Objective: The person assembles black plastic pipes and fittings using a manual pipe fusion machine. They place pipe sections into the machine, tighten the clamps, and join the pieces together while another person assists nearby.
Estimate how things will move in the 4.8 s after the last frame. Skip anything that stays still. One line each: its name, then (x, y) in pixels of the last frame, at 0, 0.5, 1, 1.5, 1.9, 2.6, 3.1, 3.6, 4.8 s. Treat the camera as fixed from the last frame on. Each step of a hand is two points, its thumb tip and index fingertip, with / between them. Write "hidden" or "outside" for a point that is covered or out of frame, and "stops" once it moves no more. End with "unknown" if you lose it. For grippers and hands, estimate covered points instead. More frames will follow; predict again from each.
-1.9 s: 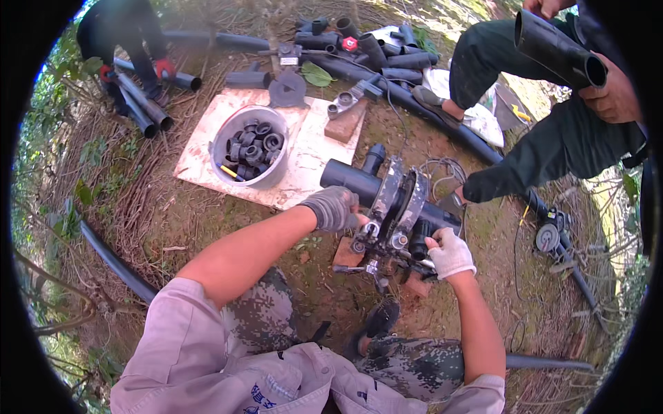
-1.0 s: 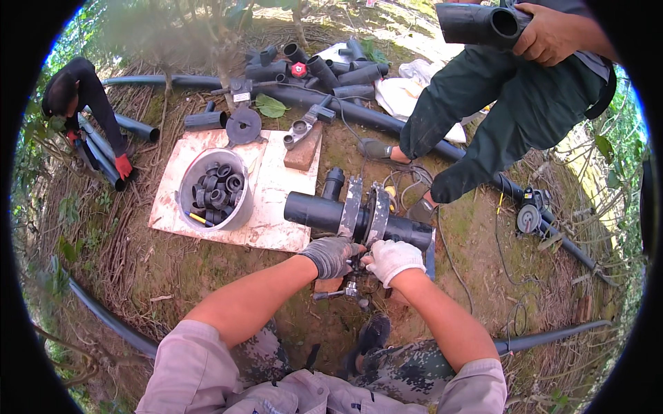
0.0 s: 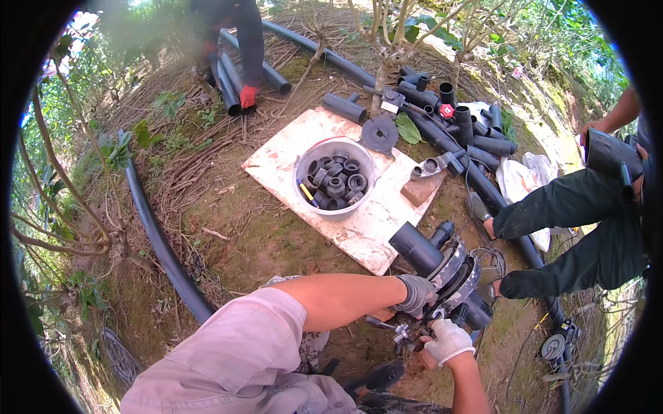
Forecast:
gray bucket of pipe fittings: (335, 178) (335, 178) (335, 178) (333, 178) (320, 204) (508, 327) outside hidden hidden
left hand: (414, 318)/(428, 304) (426, 208)/(425, 191) (317, 185)/(296, 165) (302, 196)/(306, 202) (276, 223)/(283, 222) (417, 276)/(410, 269) (471, 361)/(467, 338) (373, 266)/(368, 256) (430, 243)/(420, 241)
right hand: (423, 340)/(433, 332) (427, 330)/(436, 320) (450, 334)/(458, 325) (465, 331)/(472, 322) (467, 331)/(474, 322) (518, 355)/(509, 340) outside outside (460, 379)/(456, 382)

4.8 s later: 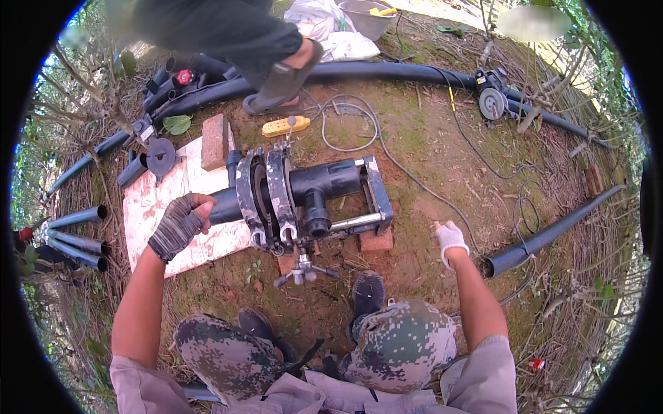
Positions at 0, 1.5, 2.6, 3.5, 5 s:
yellow power strip with cord: (286, 125) (313, 105) (175, 318) (147, 300) (204, 297)
left hand: (209, 204)/(213, 207) (166, 307)/(155, 298) (194, 296)/(204, 297) (144, 284)/(157, 293) (165, 380)/(161, 389)
right hand: (437, 224)/(437, 229) (332, 94)/(337, 94) (259, 369)/(215, 314) (391, 258)/(388, 255) (377, 249)/(372, 247)

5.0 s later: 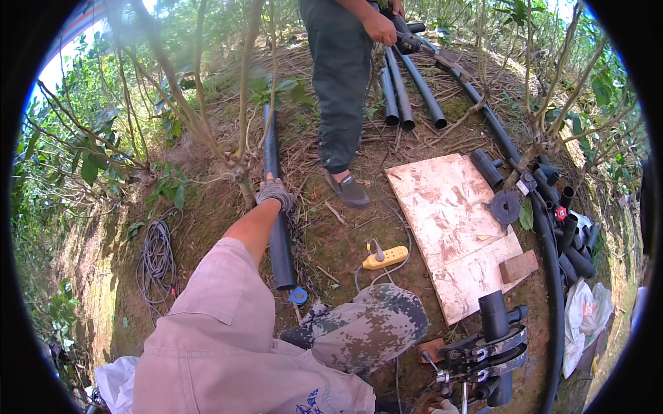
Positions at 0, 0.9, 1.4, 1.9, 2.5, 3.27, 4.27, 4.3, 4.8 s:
left hand: (293, 194)/(277, 180) (265, 199)/(243, 180) (258, 195)/(240, 175) (253, 194)/(244, 177) (351, 242)/(349, 236) (450, 338)/(451, 324) (456, 353)/(475, 336) (454, 355)/(470, 340) (470, 367)/(484, 335)
right hand: (430, 410)/(430, 405) (444, 409)/(440, 408) (445, 413)/(442, 413) (447, 413)/(449, 412) (443, 407)/(449, 404) (443, 404)/(443, 405) (467, 374)/(474, 367) (466, 377)/(475, 368) (465, 381)/(480, 370)

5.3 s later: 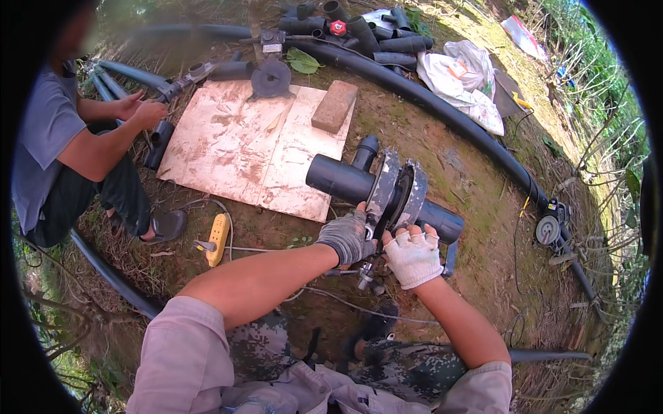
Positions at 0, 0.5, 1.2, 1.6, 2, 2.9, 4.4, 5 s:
curved metal clamp jaw: (383, 188) (398, 167) (388, 156) stops
curved metal clamp jaw: (413, 200) (437, 166) (404, 166) stops
left hand: (375, 244)/(359, 200) (401, 203)/(384, 155) (395, 139)/(380, 121) (316, 159)/(304, 163) (292, 145)/(297, 166) (367, 292)/(363, 284) (376, 309)/(369, 293) (458, 321)/(478, 269)
right hand: (390, 254)/(389, 236) (433, 202)/(431, 179) (440, 132)/(452, 120) (466, 221)/(462, 222) (469, 218)/(449, 220) (394, 350)/(392, 352) (414, 338)/(414, 338) (519, 266)/(515, 263)

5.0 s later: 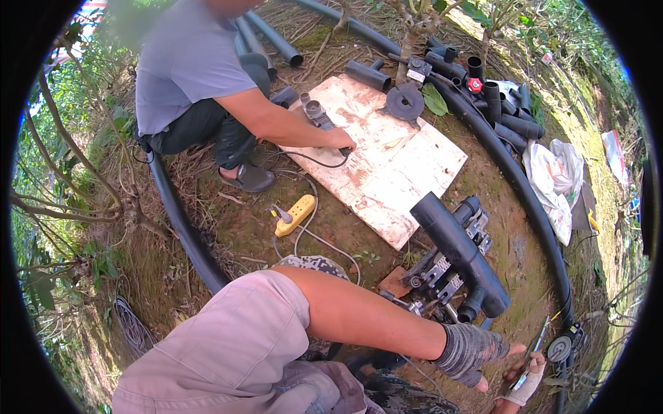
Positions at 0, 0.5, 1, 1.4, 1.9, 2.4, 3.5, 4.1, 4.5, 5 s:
metal wrench: (534, 352) (517, 321) (498, 338) (451, 338) (434, 318) (424, 323) (418, 319) hidden hidden hidden
left hand: (478, 378)/(511, 343) (507, 326)/(510, 325) (481, 308)/(492, 300) (424, 290)/(415, 281) (403, 314)/(396, 293) (410, 316)/(401, 298) (417, 318)/(412, 304) (441, 315)/(445, 305) (444, 316)/(446, 303) (444, 312)/(452, 302)
right hand: (532, 361)/(530, 357) (500, 325)/(506, 310) (483, 347)/(494, 330) (448, 347)/(454, 341) (429, 326)/(440, 324) (422, 329)/(429, 327) (412, 325)/(421, 323) (412, 324)/(424, 310) (411, 333)/(422, 321) (416, 333)/(419, 321)

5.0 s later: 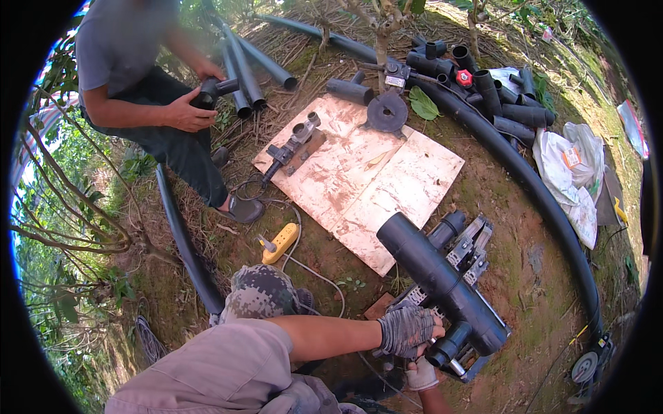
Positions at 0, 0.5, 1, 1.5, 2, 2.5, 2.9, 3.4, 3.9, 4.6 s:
right hand: (406, 363)/(413, 350) (412, 377)/(418, 373) (437, 392)/(434, 384) (423, 400)/(425, 384) (432, 409)/(435, 407) (400, 358)/(407, 356) (396, 351)/(404, 351) (400, 353)/(408, 355) (401, 358)/(409, 360) (420, 400)/(426, 407)

